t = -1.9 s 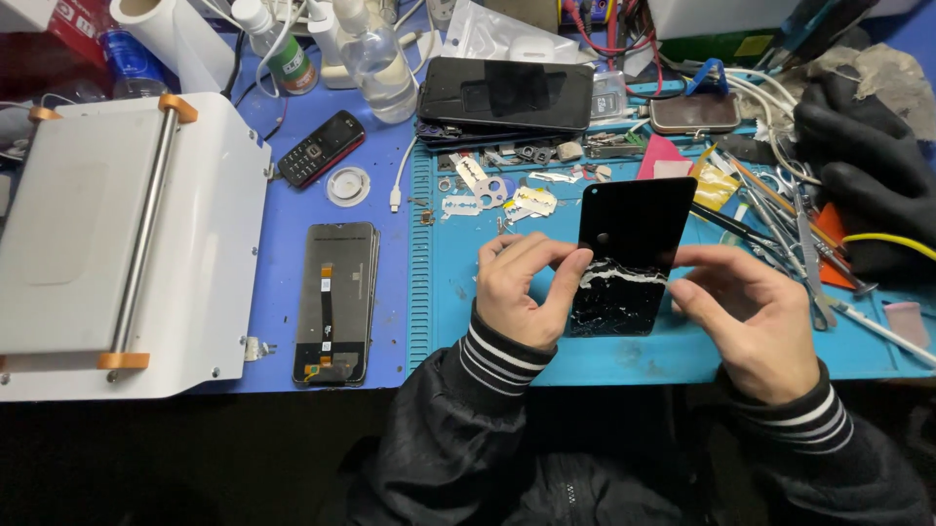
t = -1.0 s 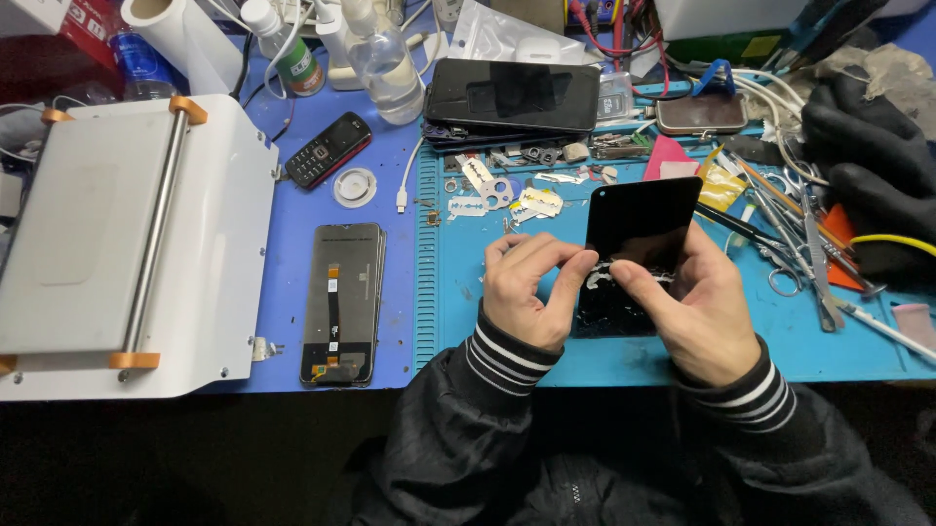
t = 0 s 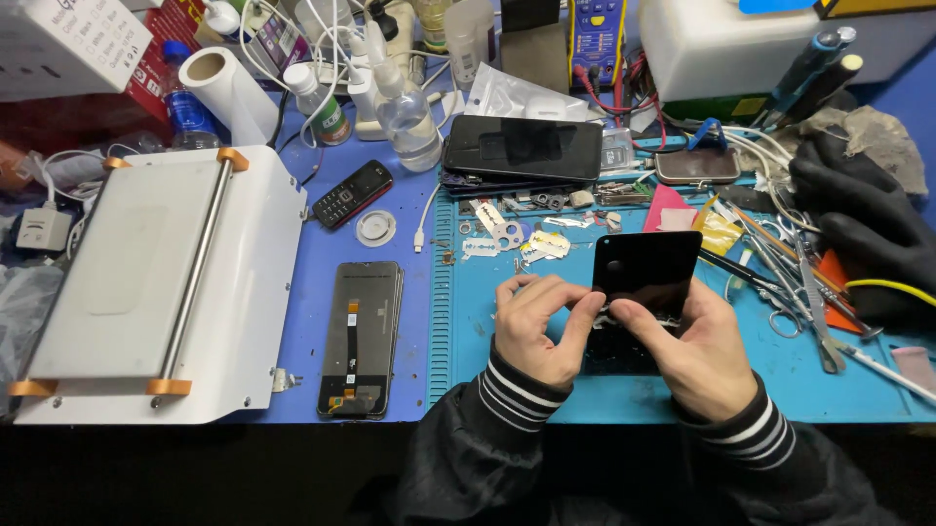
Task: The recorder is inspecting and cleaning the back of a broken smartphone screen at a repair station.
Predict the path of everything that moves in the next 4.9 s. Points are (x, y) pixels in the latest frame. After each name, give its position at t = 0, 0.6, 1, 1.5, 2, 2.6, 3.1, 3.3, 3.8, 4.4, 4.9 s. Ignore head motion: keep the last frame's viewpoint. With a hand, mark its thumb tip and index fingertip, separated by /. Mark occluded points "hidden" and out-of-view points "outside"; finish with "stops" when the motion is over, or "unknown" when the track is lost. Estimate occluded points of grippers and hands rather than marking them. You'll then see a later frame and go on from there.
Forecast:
right hand: (616, 299)/(627, 292) (613, 303)/(623, 297) (618, 287)/(626, 294) (627, 296)/(631, 293) (614, 316)/(628, 300) (636, 313)/(624, 281) (623, 327)/(625, 297) (621, 303)/(629, 291) (628, 300)/(630, 291) (627, 301)/(632, 293) (642, 299)/(642, 289)

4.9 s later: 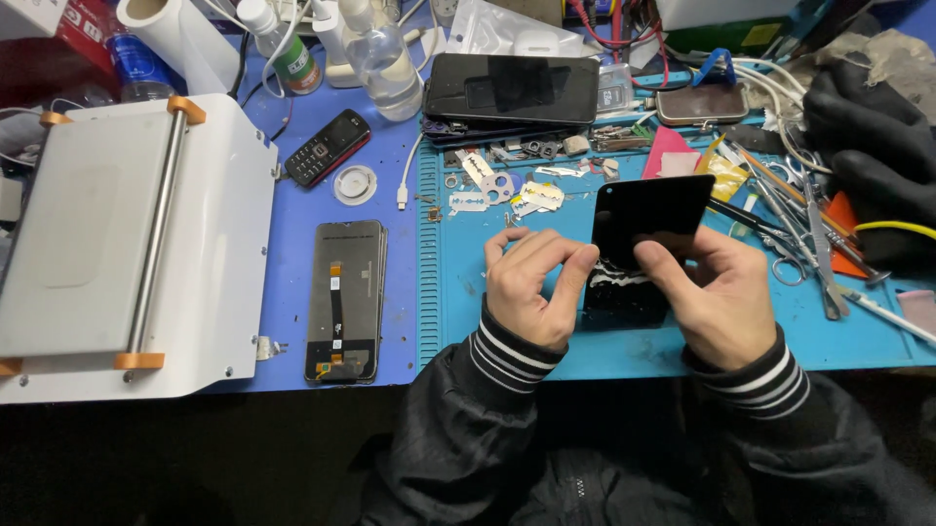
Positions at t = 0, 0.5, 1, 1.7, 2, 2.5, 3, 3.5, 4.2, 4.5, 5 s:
left hand: (591, 249)/(585, 277) (588, 248)/(586, 277) (600, 250)/(589, 263) (604, 262)/(594, 271) (624, 257)/(596, 225) (592, 270)/(602, 260) (610, 265)/(597, 278) (616, 255)/(596, 269) (605, 252)/(587, 281) (635, 273)/(591, 200) (582, 249)/(595, 244)
right hand: (644, 249)/(644, 238) (653, 255)/(646, 225) (636, 275)/(633, 245) (639, 271)/(641, 260) stops

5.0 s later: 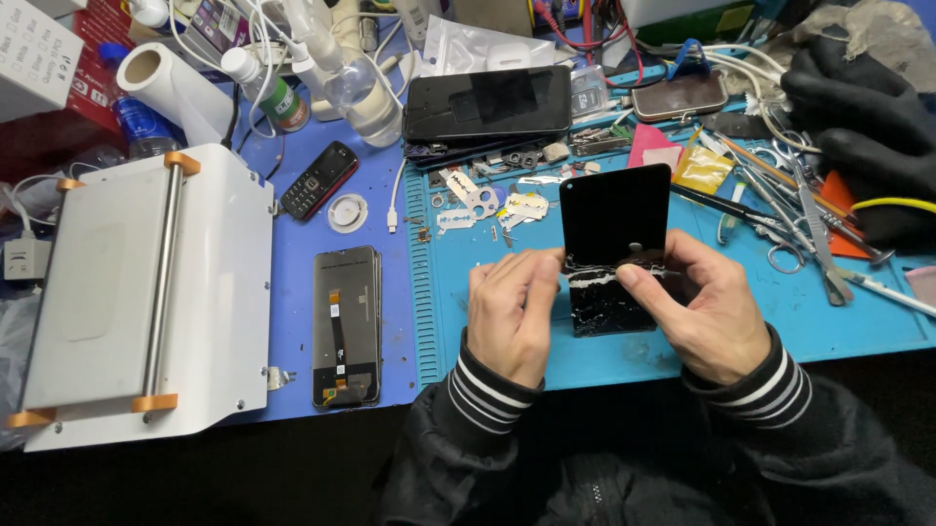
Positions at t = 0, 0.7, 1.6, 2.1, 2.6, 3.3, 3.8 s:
left hand: (553, 262)/(570, 254) (554, 256)/(582, 249) (594, 256)/(569, 276) (527, 247)/(550, 203) (561, 280)/(570, 267) (533, 264)/(556, 245) (563, 289)/(566, 264)

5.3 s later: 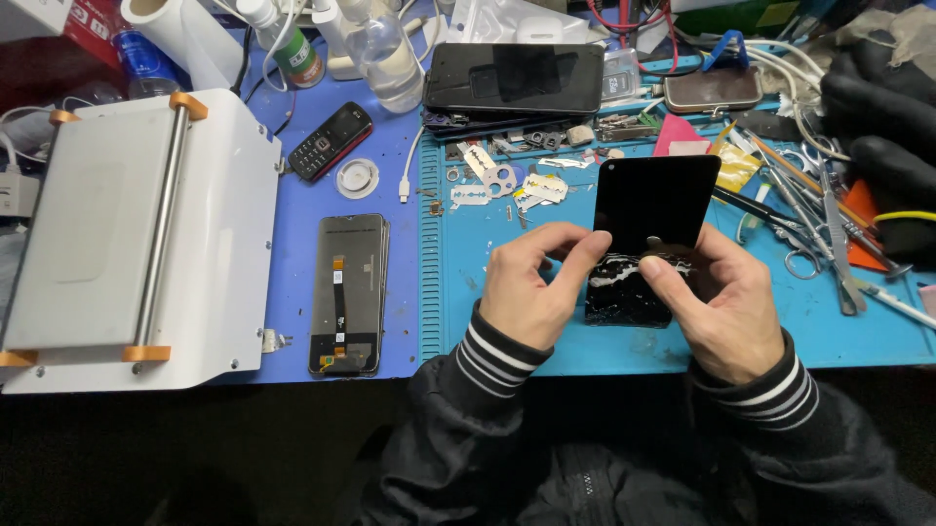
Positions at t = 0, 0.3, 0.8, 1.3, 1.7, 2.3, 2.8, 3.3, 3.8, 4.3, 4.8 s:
left hand: (604, 237)/(605, 252) (599, 263)/(603, 249) (596, 258)/(599, 255) (603, 240)/(608, 253) (609, 282)/(604, 252) (615, 276)/(611, 262) (621, 273)/(614, 267) (616, 255)/(611, 271) (626, 248)/(620, 263) (637, 274)/(626, 256) (621, 275)/(628, 254)

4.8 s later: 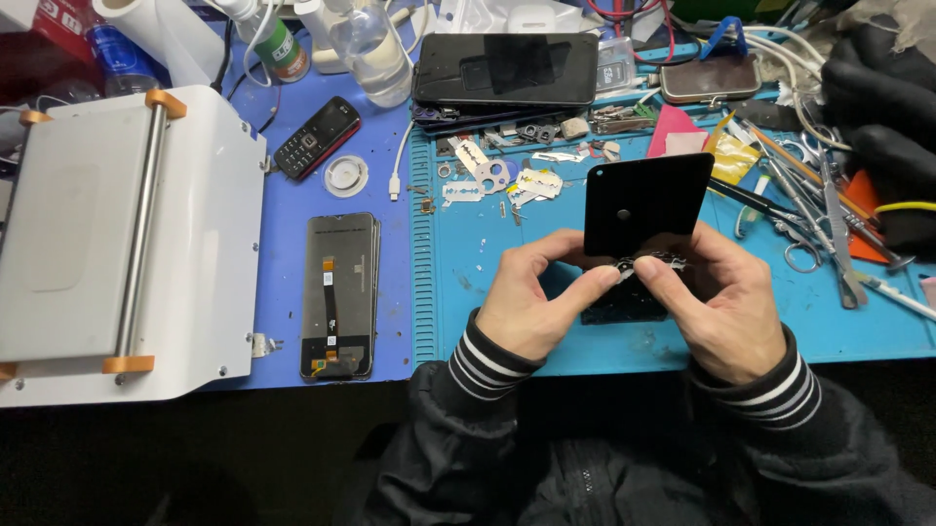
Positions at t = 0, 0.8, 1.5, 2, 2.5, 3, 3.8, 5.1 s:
left hand: (615, 271)/(621, 249) (618, 241)/(615, 258) (612, 254)/(603, 270) (608, 245)/(603, 266) (603, 260)/(606, 259) (601, 263)/(595, 262) (601, 256)/(606, 258) (598, 257)/(599, 265)

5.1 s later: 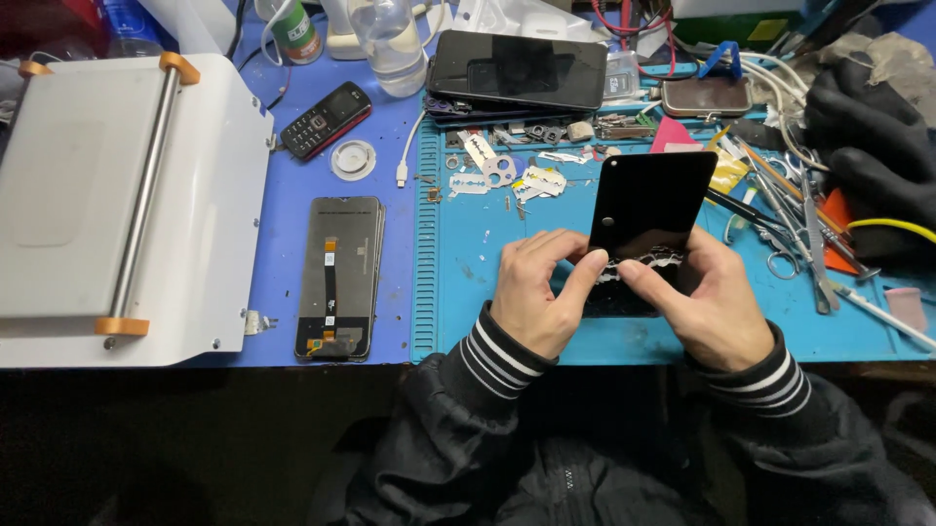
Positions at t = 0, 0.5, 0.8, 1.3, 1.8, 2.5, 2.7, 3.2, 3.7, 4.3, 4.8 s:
right hand: (623, 264)/(630, 242) (630, 265)/(632, 250) (633, 238)/(637, 232) (641, 238)/(642, 227) (659, 254)/(647, 218) (646, 245)/(642, 229) (650, 255)/(650, 256) (658, 244)/(658, 250) (658, 238)/(667, 252) (655, 242)/(666, 261) (652, 236)/(661, 249)

